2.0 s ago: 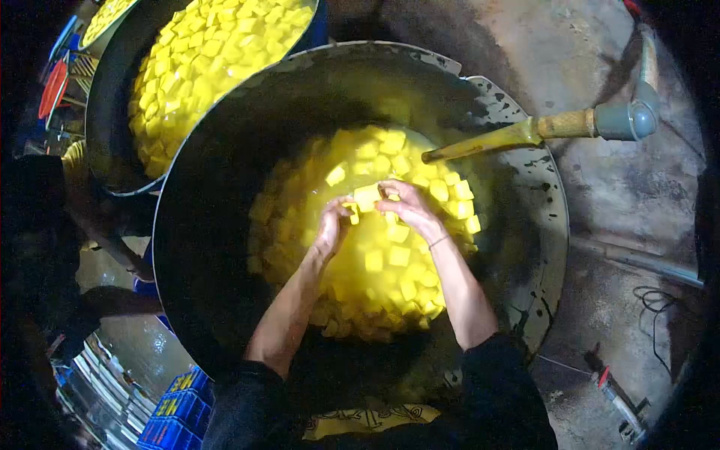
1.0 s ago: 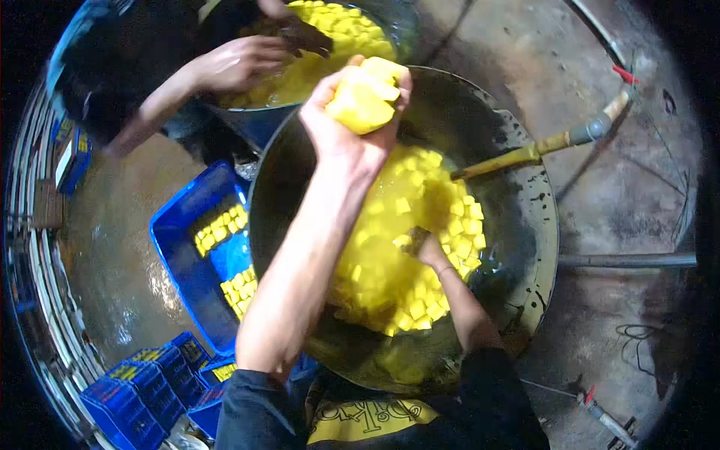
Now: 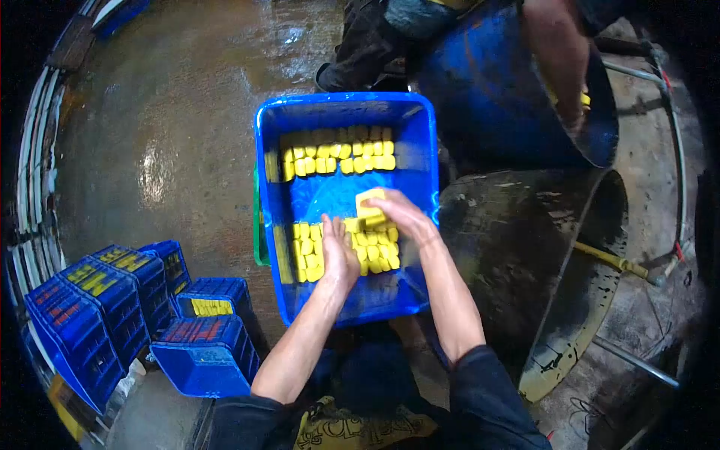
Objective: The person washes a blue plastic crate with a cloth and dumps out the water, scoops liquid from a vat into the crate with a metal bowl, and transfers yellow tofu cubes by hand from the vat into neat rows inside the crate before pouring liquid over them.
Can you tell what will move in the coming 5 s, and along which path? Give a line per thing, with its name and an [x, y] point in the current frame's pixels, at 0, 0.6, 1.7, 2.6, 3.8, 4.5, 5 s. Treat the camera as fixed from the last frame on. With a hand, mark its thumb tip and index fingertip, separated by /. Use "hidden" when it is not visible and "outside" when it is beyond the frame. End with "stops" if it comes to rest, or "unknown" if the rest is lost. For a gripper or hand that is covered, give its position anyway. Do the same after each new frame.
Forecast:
handful of yellow tofu cubes: [354, 226] [384, 215] hidden hidden hidden hidden hidden
handful of yellow tofu cubes: hidden hidden hidden [538, 230] [648, 219] [346, 243] [309, 218]
yellow tofu cube: hidden hidden hidden hidden [580, 252] [348, 249] hidden
left hand: [321, 219]/[340, 220] [352, 194]/[353, 188] [514, 257]/[515, 249] [530, 218]/[530, 217] [659, 213]/[658, 179] [304, 225]/[331, 219] [295, 253]/[303, 249]
right hand: [365, 202]/[369, 198] [401, 220]/[406, 207] [506, 288]/[505, 285] [549, 239]/[550, 230] [581, 260]/[580, 237] [339, 242]/[335, 236] [308, 210]/[320, 203]

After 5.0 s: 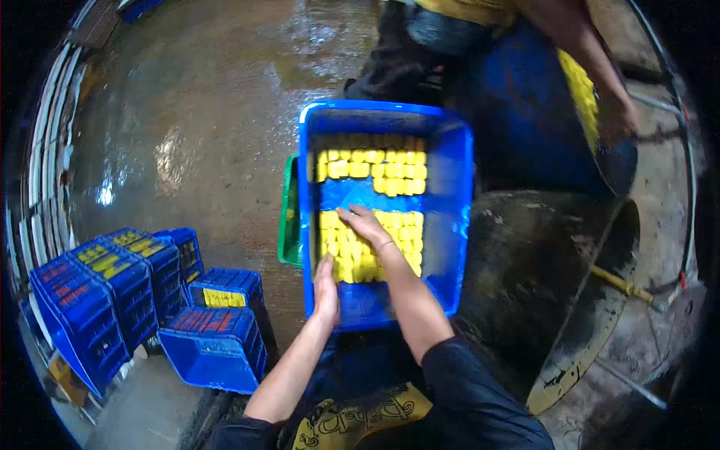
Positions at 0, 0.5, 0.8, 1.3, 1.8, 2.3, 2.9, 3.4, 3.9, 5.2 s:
handful of yellow tofu cubes: hidden hidden hidden [546, 285] [548, 248] [555, 266] [632, 247] [600, 254] [410, 272] hidden
yellow tofu cube: hidden hidden hidden hidden hidden hidden hidden [599, 335] [415, 274] hidden
left hand: [328, 256]/[334, 251] [618, 316]/[623, 308] [513, 294]/[513, 291] [483, 284]/[483, 281] [513, 252]/[510, 246] [555, 251]/[558, 253] [635, 236]/[638, 231] [602, 249]/[609, 221] [376, 232]/[406, 228] [540, 409]/[559, 402]
right hand: [341, 213]/[351, 207] [597, 333]/[598, 324] [524, 301]/[528, 290] [553, 277]/[544, 277] [546, 253]/[547, 249] [559, 269]/[560, 267] [526, 270]/[533, 262] [589, 352]/[595, 326] [407, 285]/[404, 254] [481, 388]/[481, 385]

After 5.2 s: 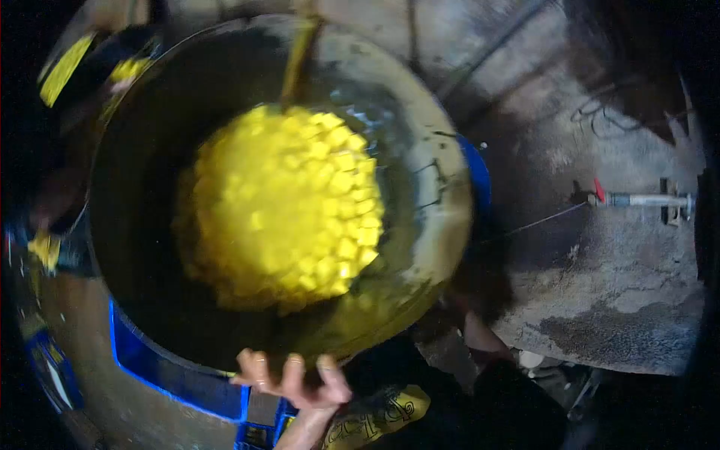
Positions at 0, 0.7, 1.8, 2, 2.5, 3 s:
metal bowl: hidden [438, 177] [412, 297] [355, 343] [206, 355] [179, 346]
left hand: [307, 366]/[275, 357] [365, 258]/[334, 242] [326, 359]/[272, 362] [258, 388]/[231, 379] [190, 353]/[177, 355] [190, 339]/[173, 338]
right hand: [416, 281]/[414, 278] [438, 190]/[438, 191] [439, 312]/[431, 308] [387, 356]/[374, 347] [225, 358]/[216, 341] [202, 355]/[176, 332]

